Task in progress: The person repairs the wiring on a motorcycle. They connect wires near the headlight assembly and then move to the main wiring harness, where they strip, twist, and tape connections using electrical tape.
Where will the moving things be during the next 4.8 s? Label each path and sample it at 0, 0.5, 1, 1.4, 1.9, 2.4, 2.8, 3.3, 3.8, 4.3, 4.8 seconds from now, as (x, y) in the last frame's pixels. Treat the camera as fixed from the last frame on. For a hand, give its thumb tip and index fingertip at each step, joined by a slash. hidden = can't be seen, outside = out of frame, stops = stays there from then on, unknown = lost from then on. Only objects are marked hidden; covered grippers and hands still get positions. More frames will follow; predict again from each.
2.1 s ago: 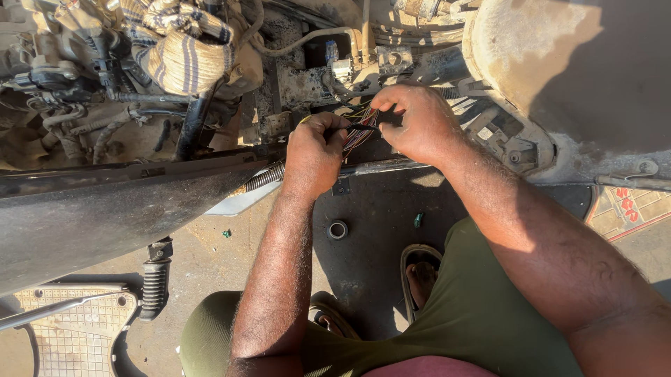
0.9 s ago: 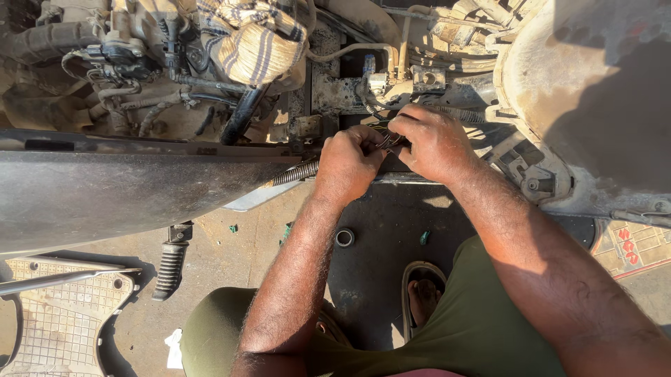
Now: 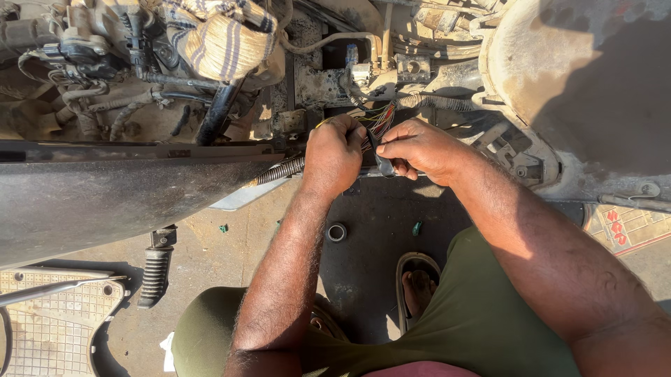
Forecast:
black electrical tape: (384, 163) (377, 162) (377, 146) (376, 133) (375, 116) (376, 123) (378, 117) (386, 124) (393, 141) (383, 132) (380, 125)
left hand: (360, 131)/(359, 132) (374, 144)/(361, 140) (365, 146)/(361, 134) (366, 142)/(367, 132) (361, 143)/(362, 131) (363, 140)/(361, 138) (369, 142)/(362, 137) (368, 134)/(359, 133) (371, 139)/(363, 130) (373, 147)/(362, 133) (365, 135)/(360, 128)
right hand: (381, 150)/(386, 160) (379, 153)/(385, 159) (384, 132)/(391, 124) (382, 140)/(379, 126) (372, 123)/(382, 139) (383, 125)/(385, 112) (375, 128)/(380, 108) (387, 142)/(392, 124) (394, 132)/(392, 128) (390, 131)/(392, 121) (380, 139)/(382, 130)

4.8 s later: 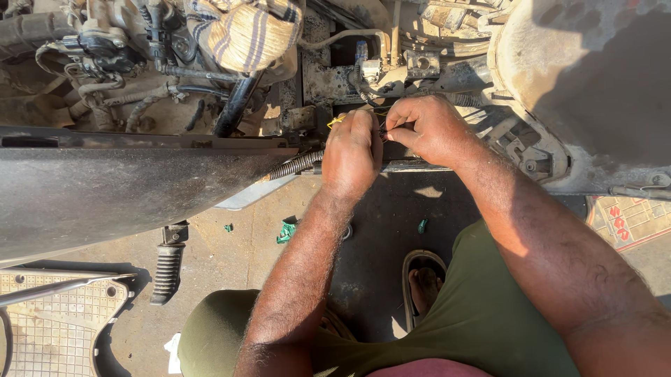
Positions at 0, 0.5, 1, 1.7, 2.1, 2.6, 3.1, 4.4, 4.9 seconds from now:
black electrical tape: (388, 121) (385, 114) (383, 107) (385, 112) (380, 113) (386, 105) (387, 124) hidden (377, 120)
right hand: (388, 135)/(390, 127) (388, 129)/(389, 122) (386, 113)/(387, 114) (389, 120)/(389, 103) (384, 127)/(383, 101) (383, 119)/(382, 96) (384, 135)/(381, 111) (386, 133)/(388, 121) (384, 131)/(383, 111)

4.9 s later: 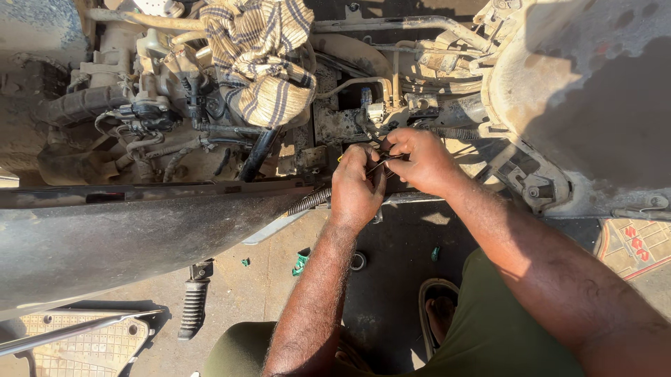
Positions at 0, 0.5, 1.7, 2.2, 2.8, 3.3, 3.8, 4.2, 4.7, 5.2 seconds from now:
black electrical tape: (384, 155) (386, 155) (395, 178) (398, 163) (401, 147) (393, 162) (392, 162) (391, 162) (391, 161) hidden
right hand: (391, 165)/(389, 147) (393, 156)/(389, 145) (389, 169)/(389, 156) (398, 161)/(396, 139) (406, 154)/(402, 134) (410, 178)/(400, 160) (394, 166)/(394, 156) (393, 162)/(388, 143) (398, 161)/(393, 153) (393, 164)/(391, 152)

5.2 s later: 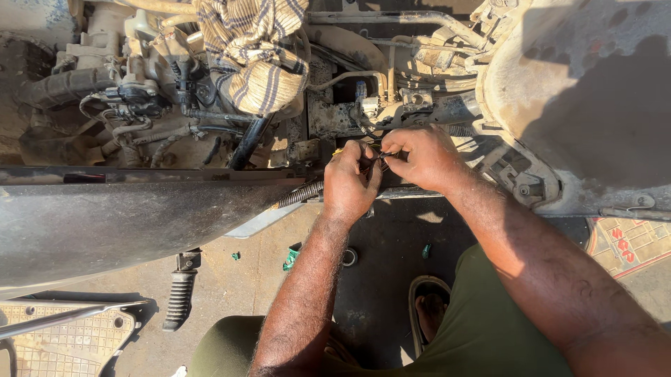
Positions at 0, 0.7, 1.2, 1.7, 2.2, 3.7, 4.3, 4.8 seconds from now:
multicolored wiring harness with ribbed sleeve: (373, 160) (374, 163) (375, 165) (361, 166) (354, 175) (351, 169) (364, 171) (370, 167)
left hand: (378, 164)/(367, 156) (381, 164)/(369, 159) (376, 162)/(366, 164) (335, 159)/(331, 144) (347, 186)/(344, 164) (360, 170)/(357, 172) (374, 180)/(368, 178) (376, 174)/(369, 175)
right hand: (387, 160)/(385, 147) (388, 162)/(386, 149) (388, 159)/(387, 155) (386, 154)/(387, 133) (374, 164)/(355, 156) (362, 171)/(349, 160) (383, 169)/(378, 162) (388, 172)/(387, 166)

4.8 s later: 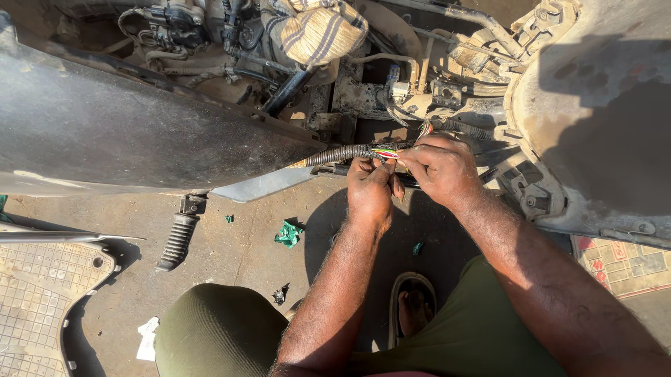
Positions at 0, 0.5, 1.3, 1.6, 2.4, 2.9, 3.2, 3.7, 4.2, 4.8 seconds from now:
multicolored wiring harness with ribbed sleeve: (386, 152) (387, 151) (391, 148) (386, 147) (386, 138) (382, 130) (383, 126) (377, 130) (382, 127) (387, 126)
left hand: (390, 161)/(382, 161) (388, 158)/(386, 146) (392, 143)/(394, 139) (387, 146)/(383, 144) (369, 130)/(371, 139) (393, 145)/(373, 131) (404, 132)/(384, 128) (392, 139)/(379, 127) (398, 140)/(393, 127) (409, 134)/(400, 121)
right hand: (404, 160)/(404, 154) (404, 158)/(407, 156) (409, 151)/(402, 144) (402, 152)/(403, 144) (417, 161)/(407, 138) (412, 139)/(409, 125) (410, 133)/(406, 120) (408, 129)/(397, 121) (412, 128)/(406, 113) (415, 138)/(402, 107)

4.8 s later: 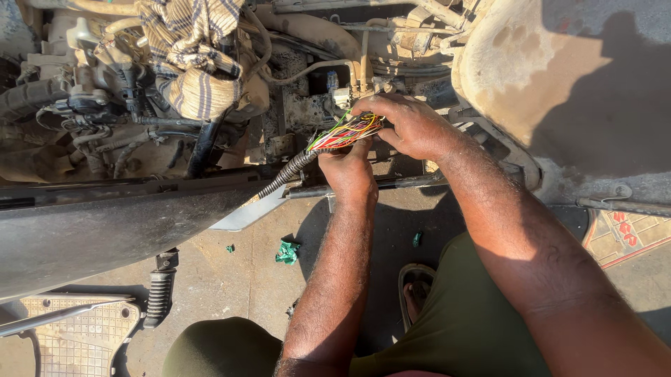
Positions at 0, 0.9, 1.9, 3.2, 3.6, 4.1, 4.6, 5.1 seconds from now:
multicolored wiring harness with ribbed sleeve: (344, 132) (339, 133) (337, 131) (338, 127) (337, 129) (335, 129) (336, 129) (330, 142)
left hand: (368, 134)/(357, 123) (361, 141)/(352, 128) (359, 126)/(350, 122) (369, 129)/(359, 119) (365, 125)/(358, 117) (363, 123)/(358, 116) (365, 127)/(352, 119) (357, 123)/(354, 119)
right hand: (376, 137)/(354, 110) (372, 131)/(353, 112) (371, 128)/(354, 110) (374, 115)/(379, 112) (377, 116)/(377, 115) (375, 118)/(377, 112) (373, 117)/(377, 115) (376, 154)/(368, 142)

